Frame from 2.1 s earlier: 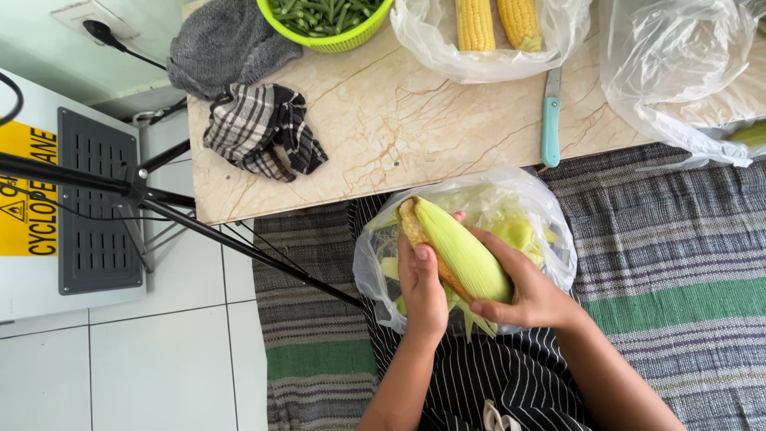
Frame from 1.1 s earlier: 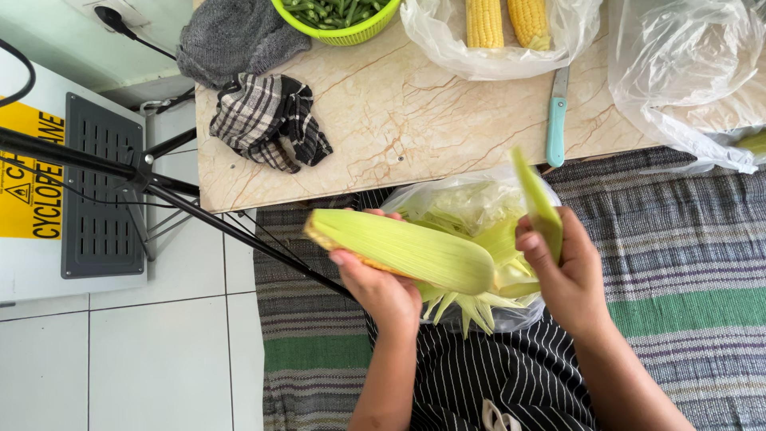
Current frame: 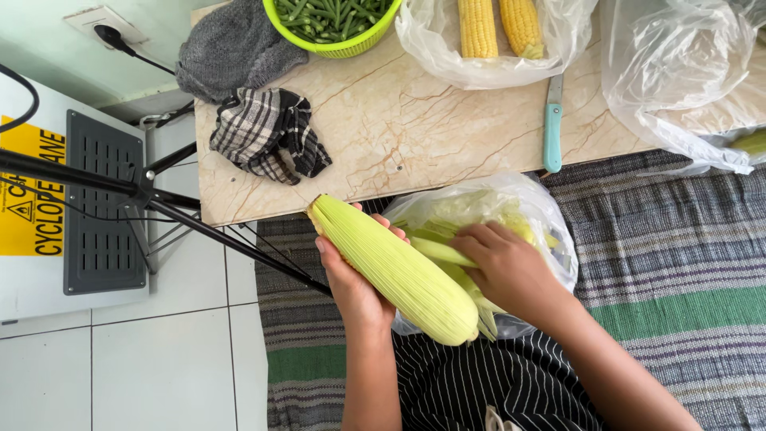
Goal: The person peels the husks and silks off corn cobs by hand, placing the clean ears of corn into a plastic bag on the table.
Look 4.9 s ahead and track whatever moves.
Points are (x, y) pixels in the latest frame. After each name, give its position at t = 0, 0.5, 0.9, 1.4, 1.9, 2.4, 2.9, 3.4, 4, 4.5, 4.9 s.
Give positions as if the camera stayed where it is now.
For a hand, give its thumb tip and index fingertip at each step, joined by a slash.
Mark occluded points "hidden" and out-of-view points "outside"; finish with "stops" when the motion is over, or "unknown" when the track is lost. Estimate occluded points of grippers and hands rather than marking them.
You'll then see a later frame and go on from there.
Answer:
corn cob in husk: (395, 271) (390, 272) (429, 270) (447, 251) (453, 261) (460, 261) (474, 282) (476, 289) (474, 282) stops
narrow husk leaf: (445, 251) (457, 257) (463, 248) hidden hidden hidden hidden hidden hidden hidden hidden
left hand: (313, 241)/(358, 210) (319, 249)/(353, 215) (376, 241)/(401, 222) (432, 244)/(423, 216) (436, 244)/(428, 219) (448, 249)/(439, 216) (420, 237)/(460, 222) (439, 228)/(480, 224) (431, 223)/(473, 224) (430, 228)/(464, 212) (430, 233)/(454, 211)
right hand: (464, 270)/(452, 240) (494, 253)/(479, 226) (476, 247)/(463, 226) (476, 276)/(484, 243) (485, 278)/(486, 249) (484, 269)/(493, 242) (499, 255)/(493, 236) (486, 236)/(474, 208) (485, 212)/(487, 214) (488, 234)/(501, 199) (479, 233)/(486, 212)

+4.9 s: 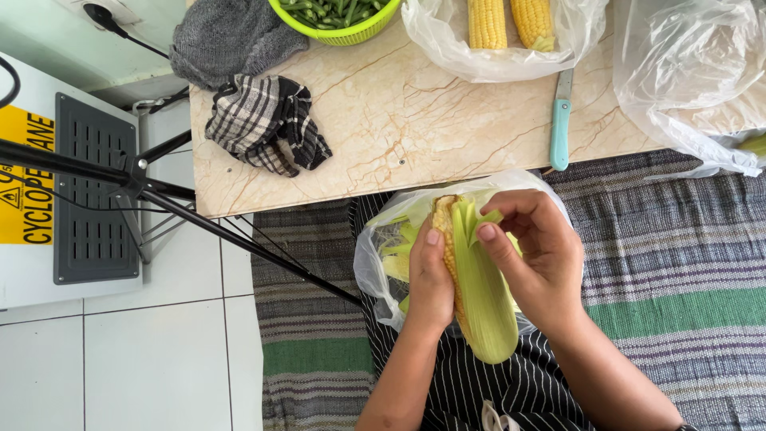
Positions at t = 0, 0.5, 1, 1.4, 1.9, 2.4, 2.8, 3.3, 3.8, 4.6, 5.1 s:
corn cob in husk: (476, 278) (434, 259) (418, 241) (384, 230) (367, 230) (365, 233) (390, 240) (369, 235) (367, 237) (390, 256) (380, 279)
long split husk leaf: (483, 269) (465, 257) (470, 259) (491, 264) (521, 270) (528, 261) (485, 259) (488, 246) (489, 250) (503, 261) (513, 228)
left hand: (432, 230)/(457, 207) (369, 219)/(411, 203) (338, 215)/(384, 195) (303, 217)/(344, 189) (280, 225)/(316, 195) (279, 240)/(314, 202) (318, 249)/(345, 204) (287, 251)/(325, 208) (283, 251)/(316, 208) (302, 210)/(347, 192) (303, 232)/(348, 211)
right hand: (483, 231)/(492, 209) (512, 249)/(510, 252) (551, 249)/(537, 261) (600, 269)/(582, 286) (656, 260)/(633, 281) (611, 244)/(584, 241) (454, 282)/(488, 225) (480, 273)/(473, 231) (469, 268)/(472, 236) (477, 263)/(466, 263) (499, 228)/(497, 194)

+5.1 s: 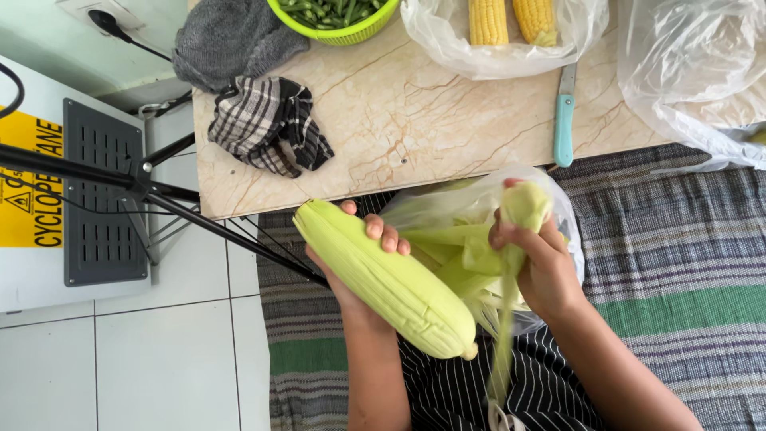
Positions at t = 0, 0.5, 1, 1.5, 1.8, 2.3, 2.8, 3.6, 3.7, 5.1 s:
corn cob in husk: (385, 279) (379, 285) (426, 260) (446, 239) (448, 234) (421, 243) (415, 229) (366, 232) (355, 233) (469, 270)
long split husk leaf: (519, 227) (516, 252) hidden hidden hidden hidden hidden hidden hidden hidden
broad husk leaf: hidden hidden hidden (457, 242) (465, 234) (550, 207) (493, 239) (493, 271) (491, 235) hidden
left hand: (309, 232)/(353, 211) (298, 242)/(351, 218) (352, 213)/(406, 200) (464, 241)/(411, 210) (460, 243)/(438, 216) (407, 244)/(404, 210) (390, 220)/(403, 198) (327, 219)/(374, 199) (312, 225)/(352, 199) (457, 252)/(472, 233)
right hand: (505, 228)/(503, 193) (442, 266)/(424, 248) (461, 278)/(456, 227) (476, 266)/(480, 223) (492, 259)/(491, 230) (551, 248)/(537, 221) (527, 237)/(504, 230) (537, 257)/(530, 249) (543, 252)/(539, 236) (483, 206)/(478, 176)

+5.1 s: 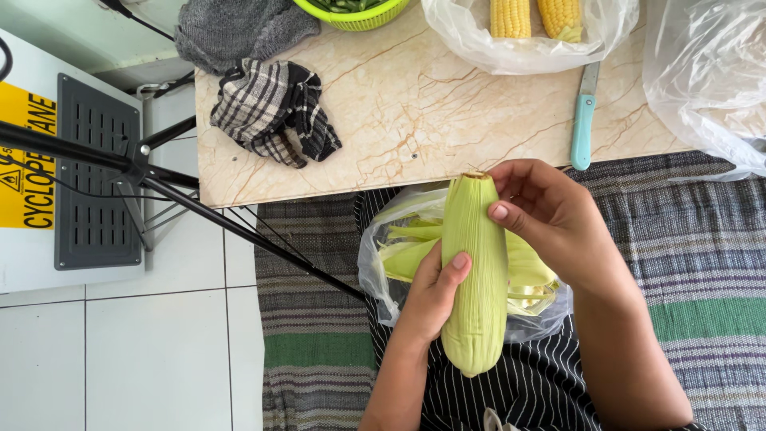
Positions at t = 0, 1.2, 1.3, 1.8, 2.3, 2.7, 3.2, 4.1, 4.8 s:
corn cob in husk: (474, 273) (479, 272) (481, 273) (477, 271) (439, 244) (409, 222) (372, 214) (407, 225) (422, 235)
pale husk leaf: hidden hidden (502, 252) (505, 240) (494, 254) (508, 279) (518, 286) (517, 261) (494, 264)
left hand: (462, 254)/(477, 234) (472, 261)/(482, 237) (478, 261)/(481, 234) (468, 260)/(479, 240) (399, 219)/(441, 201) (365, 198)/(408, 176) (313, 206)/(354, 169) (350, 212)/(394, 176) (380, 224)/(430, 183)
right hand: (492, 208)/(489, 176) (498, 198)/(503, 183) (487, 208)/(499, 185) (508, 187)/(507, 186) (545, 187)/(531, 192) (495, 306)/(497, 254) (547, 301)/(530, 278) (524, 224)/(509, 230) (484, 242)/(472, 256)

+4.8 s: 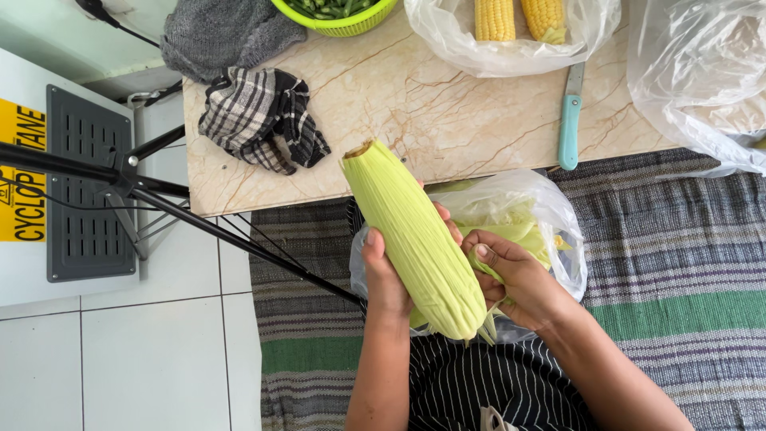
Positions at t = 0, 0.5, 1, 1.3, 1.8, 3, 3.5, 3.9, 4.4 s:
corn cob in husk: (414, 239) (394, 246) (436, 262) (451, 263) (426, 258) (397, 250) (385, 250) (412, 255) (463, 231)
pale husk leaf: (488, 266) (497, 249) hidden hidden hidden hidden hidden hidden hidden
narrow husk leaf: hidden hidden hidden (476, 246) (527, 235) (493, 310) (474, 251) hidden hidden
left hand: (371, 230)/(422, 187) (342, 247)/(400, 198) (419, 247)/(442, 226) (432, 246)/(445, 218) (388, 229)/(434, 218) (332, 212)/(379, 183) (327, 221)/(367, 190) (379, 229)/(396, 207) (452, 220)/(446, 196)
right hand: (478, 244)/(466, 259) (481, 261)/(495, 228) (485, 253)/(474, 230) (476, 245)/(475, 228) (541, 216)/(514, 214) (494, 319)/(484, 325) (495, 263)/(480, 212) (484, 303)/(465, 222) (468, 311)/(496, 219)

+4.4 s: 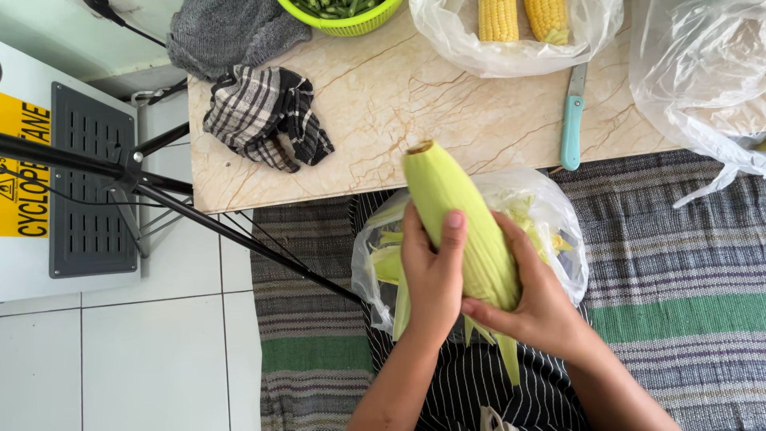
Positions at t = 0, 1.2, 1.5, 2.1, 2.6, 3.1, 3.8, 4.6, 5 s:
corn cob in husk: (464, 230) (522, 239) (538, 220) (549, 203) (593, 175) (560, 187) (592, 165) (570, 177) (559, 181)
thin husk strip: hidden (444, 209) (465, 255) (486, 262) (483, 278) (467, 270) (515, 271) (510, 279) (509, 288)
left hand: (453, 219)/(447, 196) (463, 212)/(458, 208) (461, 262)/(468, 256) (495, 268)/(488, 263) (465, 300)/(449, 298) (472, 268)/(456, 271) (524, 284)/(513, 259) (511, 275)/(511, 286) (506, 275)/(515, 298)
right hand: (468, 311)/(497, 218) (526, 294)/(540, 220) (555, 256)/(549, 209) (573, 237)/(557, 194) (607, 210)/(588, 178) (559, 225)/(557, 190) (574, 211)/(591, 176) (591, 213)/(541, 193) (583, 217)/(529, 195)

